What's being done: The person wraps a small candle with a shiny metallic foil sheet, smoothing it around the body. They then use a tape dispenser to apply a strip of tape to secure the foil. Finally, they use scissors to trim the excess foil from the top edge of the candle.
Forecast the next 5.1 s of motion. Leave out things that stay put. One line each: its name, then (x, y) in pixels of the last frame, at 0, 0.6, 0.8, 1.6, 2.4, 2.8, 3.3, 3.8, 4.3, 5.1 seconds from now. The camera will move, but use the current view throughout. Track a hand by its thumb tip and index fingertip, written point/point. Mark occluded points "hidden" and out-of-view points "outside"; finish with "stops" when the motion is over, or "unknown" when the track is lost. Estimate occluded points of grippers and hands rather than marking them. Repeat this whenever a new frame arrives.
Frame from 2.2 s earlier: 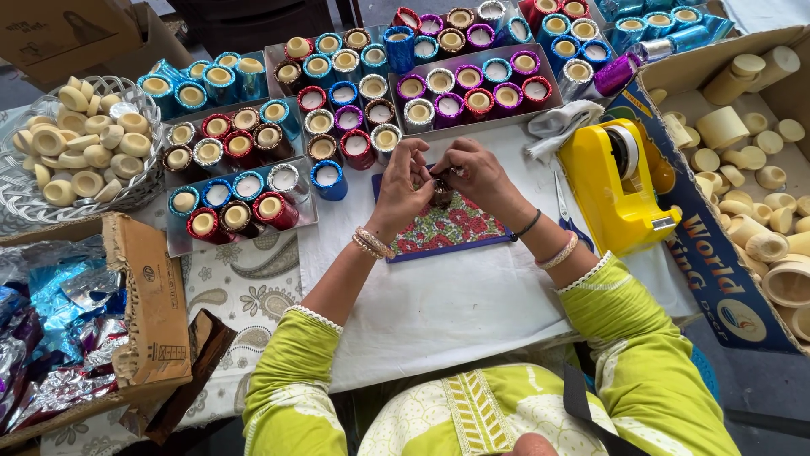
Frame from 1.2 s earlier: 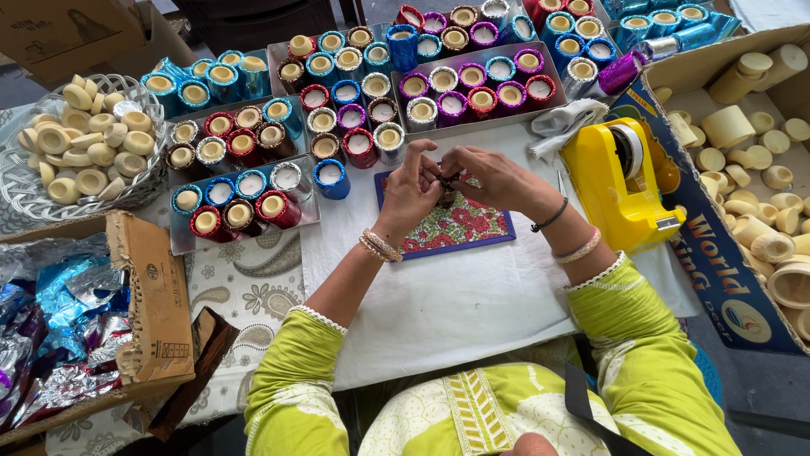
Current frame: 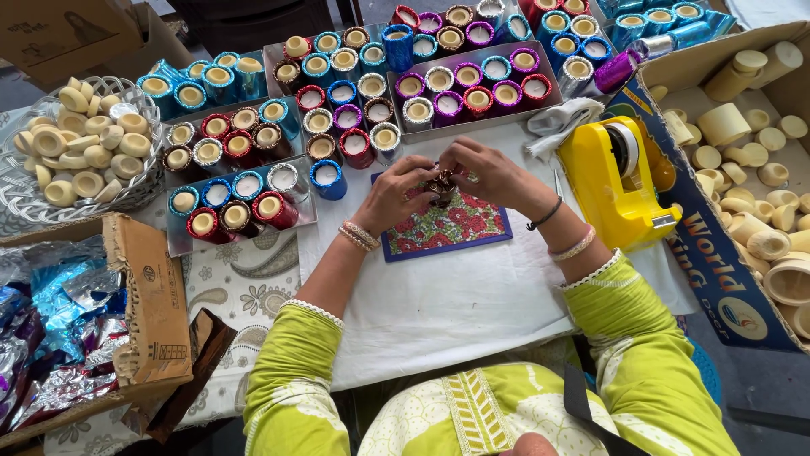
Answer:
left hand: (435, 198)/(438, 172) (436, 198)/(436, 172) (436, 197)/(435, 174) (436, 199)/(438, 180) (436, 198)/(438, 179) (438, 197)/(435, 172) (437, 198)/(433, 158) (435, 197)/(436, 172) (438, 192)/(430, 167) (438, 188)/(430, 158)

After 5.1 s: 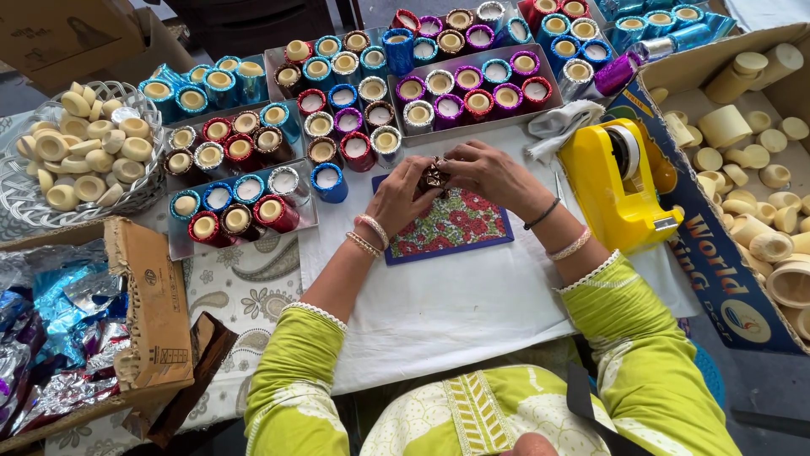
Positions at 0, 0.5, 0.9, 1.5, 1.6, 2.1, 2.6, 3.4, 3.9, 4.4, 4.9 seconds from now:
left hand: (440, 192)/(432, 162) (431, 175)/(430, 159) (433, 169)/(430, 164) (432, 166)/(427, 162) (431, 168)/(428, 163) (437, 179)/(435, 164) (435, 193)/(437, 166) (446, 193)/(441, 171) stops
right hand: (450, 185)/(433, 166) (450, 187)/(442, 171) (451, 186)/(445, 172) (453, 186)/(442, 174) (451, 187)/(439, 172) (450, 181)/(446, 169) (450, 178)/(440, 162) (450, 179)/(445, 168) (458, 168)/(444, 156) (659, 166)/(655, 151) (654, 203)/(669, 206)

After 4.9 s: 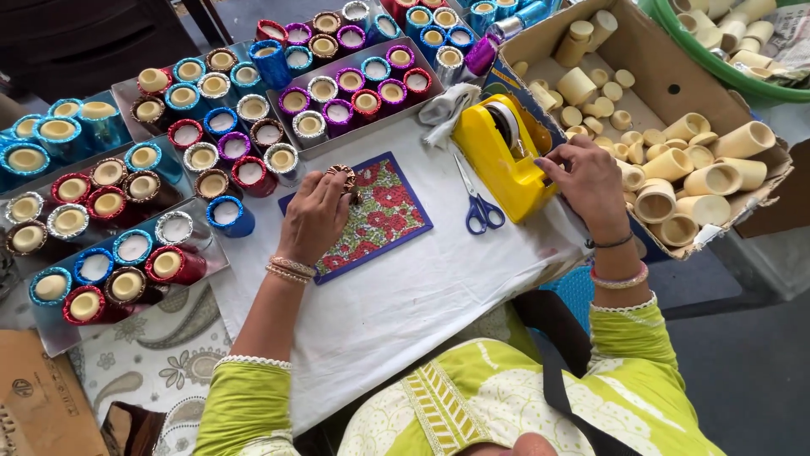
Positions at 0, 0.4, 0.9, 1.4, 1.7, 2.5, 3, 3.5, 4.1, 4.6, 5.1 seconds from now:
strip of clear tape: hidden (533, 149) (553, 181) (555, 187) (543, 216) (345, 160) (345, 163) (349, 160) hidden hidden hidden
left hand: (347, 195)/(344, 175) (348, 194)/(347, 176) (348, 194)/(343, 176) (347, 198)/(339, 177) (347, 199)/(338, 171) (346, 195)/(339, 167) (349, 193)/(341, 170) (349, 196)/(339, 160) (344, 193)/(345, 160) (346, 192)/(326, 161) (356, 198)/(334, 166)
right hand: (537, 164)/(549, 163) (544, 164)/(551, 157) (556, 187)/(567, 176) (558, 191)/(559, 187) (544, 205)/(547, 205) (345, 161)/(346, 158) (341, 174)/(340, 162) (349, 165)/(347, 138) (349, 164)/(347, 159) (353, 136)/(347, 155) (350, 150)/(349, 152)

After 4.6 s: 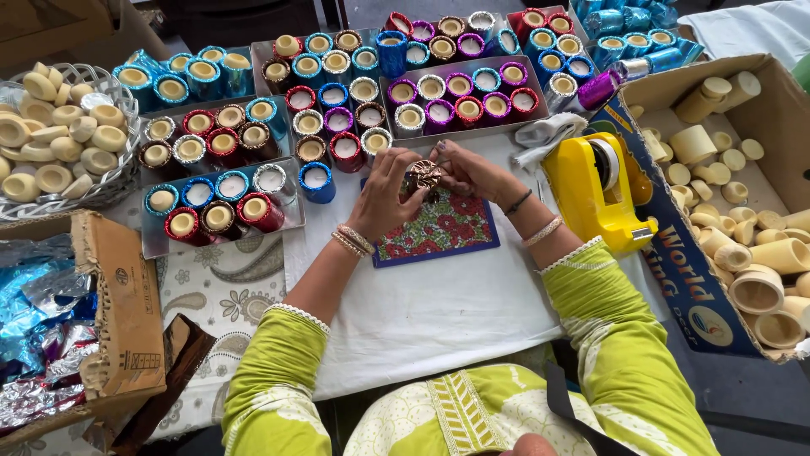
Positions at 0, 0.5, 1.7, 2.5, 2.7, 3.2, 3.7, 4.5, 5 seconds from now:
left hand: (425, 191)/(417, 158) (431, 200)/(422, 164) (423, 181)/(404, 150) (407, 190)/(425, 168) (403, 185)/(424, 167) (414, 184)/(411, 172) (412, 179)/(411, 166) (410, 184)/(410, 170) (410, 181)/(406, 172)
right hand: (446, 142)/(433, 158) (440, 154)/(437, 155) (428, 188)/(421, 139) (445, 187)/(434, 148) (442, 185)/(433, 147) (436, 183)/(426, 164) (431, 183)/(426, 169) (423, 189)/(426, 176) (419, 176)/(428, 165)

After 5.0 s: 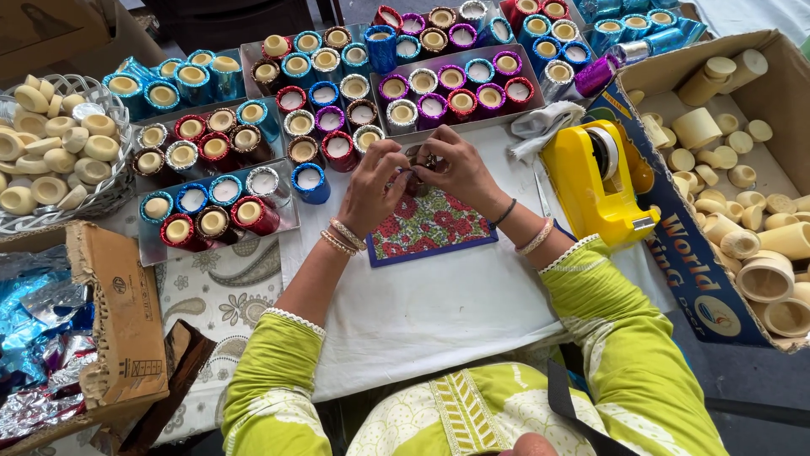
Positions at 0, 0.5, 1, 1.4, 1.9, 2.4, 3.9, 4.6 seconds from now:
left hand: (407, 175)/(402, 165) (407, 195)/(413, 180) (410, 190)/(418, 179) (396, 189)/(412, 180) (397, 188)/(413, 178) (395, 184)/(412, 177) (406, 188)/(413, 178) (402, 191)/(414, 180)
right hand: (417, 169)/(425, 158) (415, 164)/(427, 145) (421, 160)/(426, 146) (436, 139)/(439, 137) (433, 187)/(428, 171) (431, 187)/(429, 174) (426, 183)/(424, 174) (420, 167)/(423, 160)

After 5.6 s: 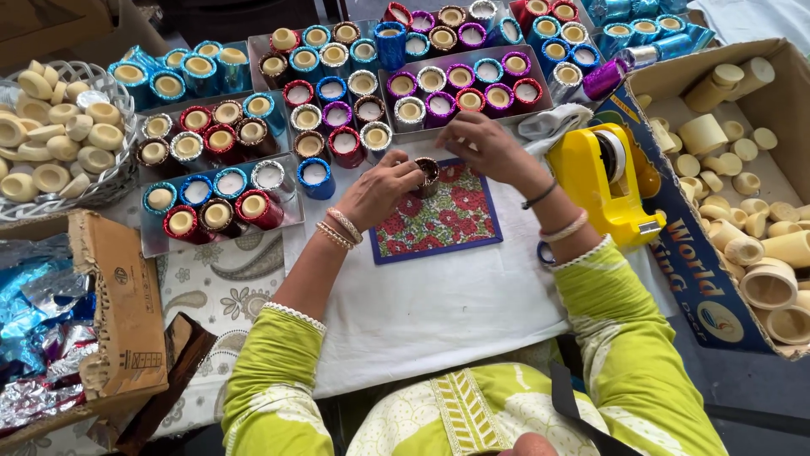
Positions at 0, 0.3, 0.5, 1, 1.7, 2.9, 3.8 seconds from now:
left hand: (405, 187)/(426, 172) (407, 184)/(425, 169) (405, 186)/(423, 175) (410, 186)/(420, 172) (417, 190)/(419, 168) (396, 174)/(409, 164) (409, 175)/(412, 167)
right hand: (442, 147)/(439, 141) (441, 187)/(428, 167) (440, 187)/(434, 174) (438, 192)/(433, 174) (437, 191)/(431, 166) (427, 175)/(434, 169) (422, 197)/(429, 168)

